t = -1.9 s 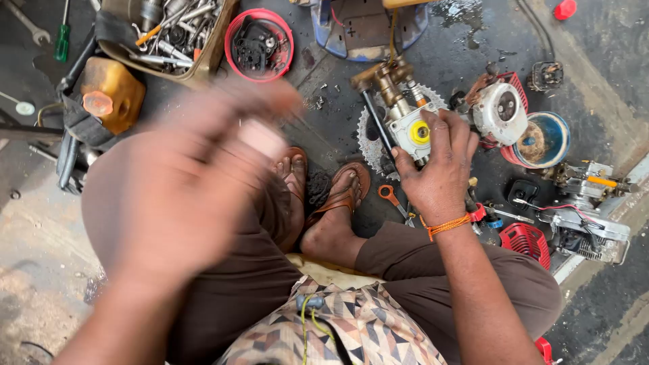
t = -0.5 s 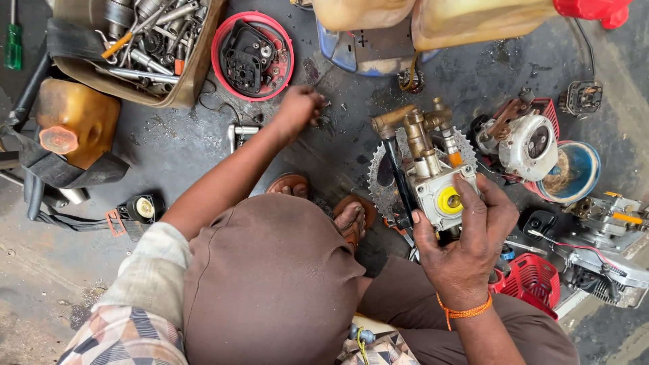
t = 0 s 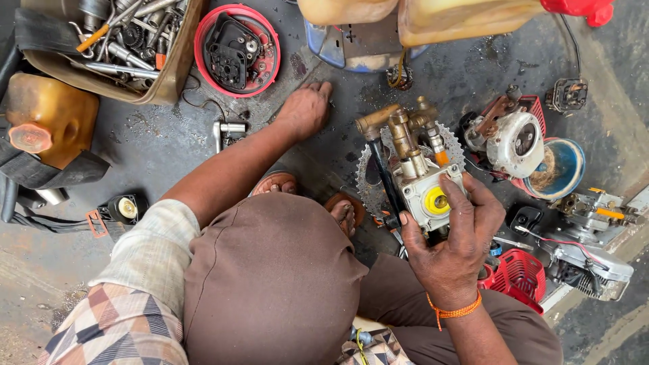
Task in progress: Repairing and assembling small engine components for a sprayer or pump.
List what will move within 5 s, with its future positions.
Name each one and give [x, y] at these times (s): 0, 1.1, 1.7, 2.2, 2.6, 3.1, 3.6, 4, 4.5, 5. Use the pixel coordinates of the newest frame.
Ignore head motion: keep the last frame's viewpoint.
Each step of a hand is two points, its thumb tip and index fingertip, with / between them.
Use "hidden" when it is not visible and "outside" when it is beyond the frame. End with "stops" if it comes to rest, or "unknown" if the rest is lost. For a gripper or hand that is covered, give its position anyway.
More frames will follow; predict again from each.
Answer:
left hand: [322, 105]/[324, 94] [436, 149]/[417, 168] [413, 168]/[388, 161] [410, 175]/[389, 162] [413, 188]/[405, 173] [413, 192]/[416, 173] [411, 191]/[422, 167] [418, 187]/[405, 168] [418, 186]/[406, 171] [415, 184]/[415, 170]
right hand: [407, 217]/[446, 179] [408, 221]/[451, 184] [410, 222]/[452, 188] [407, 215]/[448, 181] [408, 212]/[446, 176] [415, 208]/[453, 176] stops

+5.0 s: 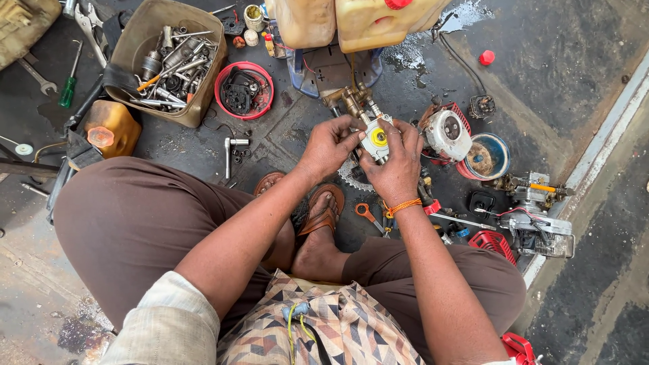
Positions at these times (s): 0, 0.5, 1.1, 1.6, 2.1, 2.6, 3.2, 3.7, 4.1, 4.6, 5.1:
bunch of small metal bolts: hidden hidden hidden hidden hidden [344, 142] [336, 149] [337, 149] [337, 148] [333, 150] [332, 149]
left hand: [363, 137]/[363, 130] [365, 137]/[361, 130] [357, 135]/[366, 127] [363, 137]/[357, 129] [357, 135]/[366, 128] [359, 154]/[365, 123] [318, 101]/[359, 128] [314, 98]/[361, 130] [320, 99]/[363, 125] [327, 101]/[362, 126] [322, 99]/[361, 124]
right hand: [364, 155]/[381, 122] [363, 156]/[381, 123] [364, 156]/[382, 123] [364, 157]/[380, 122] [363, 156]/[380, 123] [358, 138]/[365, 124] [343, 139]/[359, 119] [344, 139]/[352, 130] [346, 149]/[351, 140] [374, 161]/[371, 155] [358, 156]/[373, 151]

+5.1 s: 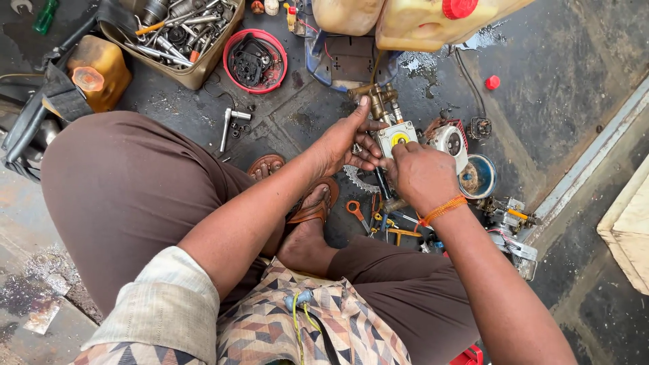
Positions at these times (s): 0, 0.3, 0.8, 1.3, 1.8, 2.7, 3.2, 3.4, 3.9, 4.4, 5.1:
metal sprayer pump assembly with yellow seal and brass fittings: [399, 143] [399, 142] [400, 141] [399, 143] [401, 141] [399, 146] [403, 144] [402, 146] [401, 154] stops
left hand: [362, 97]/[387, 129] [362, 98]/[387, 128] [361, 99]/[387, 129] [362, 100]/[386, 129] [364, 98]/[388, 129] [381, 112]/[378, 127] [392, 111]/[409, 97] [415, 119]/[411, 101] [427, 117]/[413, 116] [417, 118]/[413, 109] [414, 138]/[416, 128]
right hand: [386, 163]/[401, 160] [382, 163]/[398, 159] [380, 165]/[398, 161] [382, 163]/[401, 168] [381, 161]/[397, 156] [429, 159]/[429, 147] [429, 165]/[422, 151] [428, 163]/[424, 152] [420, 160]/[425, 153] [422, 163]/[430, 156] [423, 164]/[429, 160]

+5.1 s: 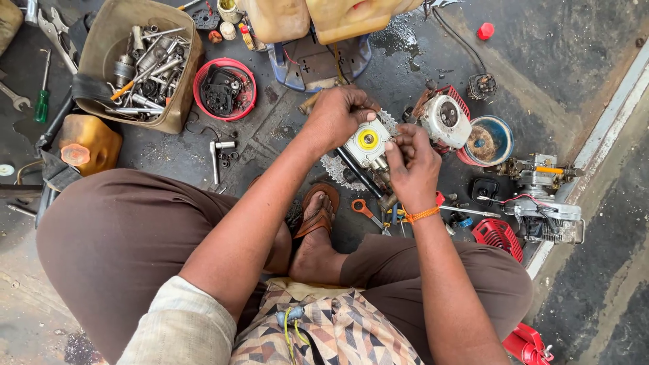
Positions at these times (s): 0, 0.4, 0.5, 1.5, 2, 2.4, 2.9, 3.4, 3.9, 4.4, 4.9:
metal sprayer pump assembly with yellow seal and brass fittings: [367, 141] [367, 140] [369, 139] [365, 141] [365, 142] [364, 142] [364, 146] [361, 138] [361, 134] [360, 132] [351, 140]
blue T-handle socket wrench: [446, 208] [446, 208] [446, 208] [446, 208] [446, 208] [446, 208] [440, 220] [484, 165] [546, 92] [429, 10] [410, 12]
left hand: [374, 118]/[375, 107] [375, 119]/[373, 107] [379, 119]/[370, 102] [368, 119]/[370, 109] [374, 123]/[367, 105] [374, 122]/[362, 106] [369, 124]/[365, 116] [357, 113]/[372, 104] [364, 110]/[361, 98] [356, 112]/[365, 99] [375, 106]/[364, 91]
right hand: [391, 142]/[398, 135] [389, 139]/[396, 135] [390, 139]/[400, 133] [387, 140]/[397, 138] [389, 144]/[393, 139] [397, 139]/[404, 143] [420, 199]/[419, 203] [474, 153]/[487, 143] outside outside outside

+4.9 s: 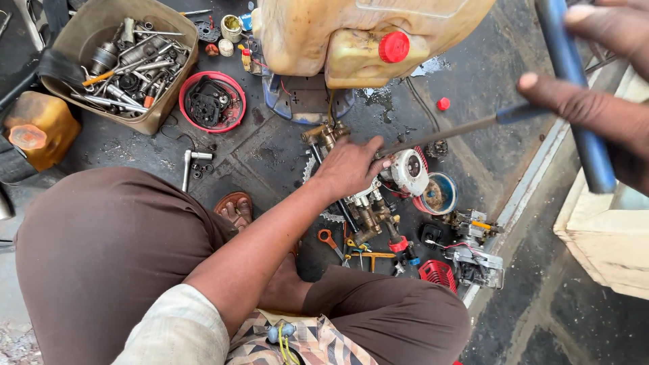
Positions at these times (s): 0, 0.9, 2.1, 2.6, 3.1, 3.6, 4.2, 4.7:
metal sprayer pump assembly with yellow seal and brass fittings: [359, 187] [359, 189] [345, 199] [370, 187] [374, 190] [374, 188] [368, 186] [370, 183]
blue T-handle socket wrench: [477, 125] [465, 107] [477, 153] [504, 171] [497, 212] [500, 191] [511, 152] [489, 154]
left hand: [387, 163]/[378, 148] [390, 160]/[376, 152] [380, 185]/[369, 160] [355, 224]/[350, 158] [341, 223]/[368, 161] [346, 220]/[364, 163] [362, 214]/[357, 159] [358, 212]/[357, 156]
right hand: [550, 107]/[532, 55] [533, 82]/[546, 45] [534, 160]/[549, 127] [563, 166]/[579, 120] [546, 215]/[534, 199] [562, 166]/[564, 175] [549, 138]/[556, 146] [543, 122]/[537, 117]

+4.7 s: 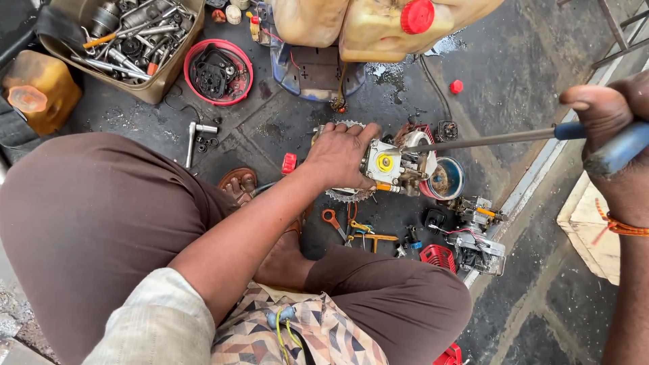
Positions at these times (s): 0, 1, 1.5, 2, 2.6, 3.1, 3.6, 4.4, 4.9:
metal sprayer pump assembly with yellow seal and brass fittings: [383, 163] [385, 164] [383, 157] [385, 159] [387, 161] [383, 152] [386, 172] stops
blue T-handle socket wrench: [517, 137] [505, 118] [507, 125] [519, 116] [470, 150] [324, 214] [447, 172] [483, 141] [485, 135]
left hand: [369, 193]/[371, 134] [362, 191]/[368, 136] [363, 188]/[368, 132] [364, 187]/[369, 133] [365, 190]/[376, 134] [366, 185]/[378, 131] [365, 200]/[372, 134] [363, 205]/[378, 151] [366, 205]/[373, 144]
right hand: [582, 105]/[577, 98] outside/[614, 66] [583, 63]/[533, 114] [613, 61]/[604, 65] [632, 84]/[515, 89] [298, 278]/[287, 258] [460, 172]/[434, 170] [560, 128]/[574, 92] unknown

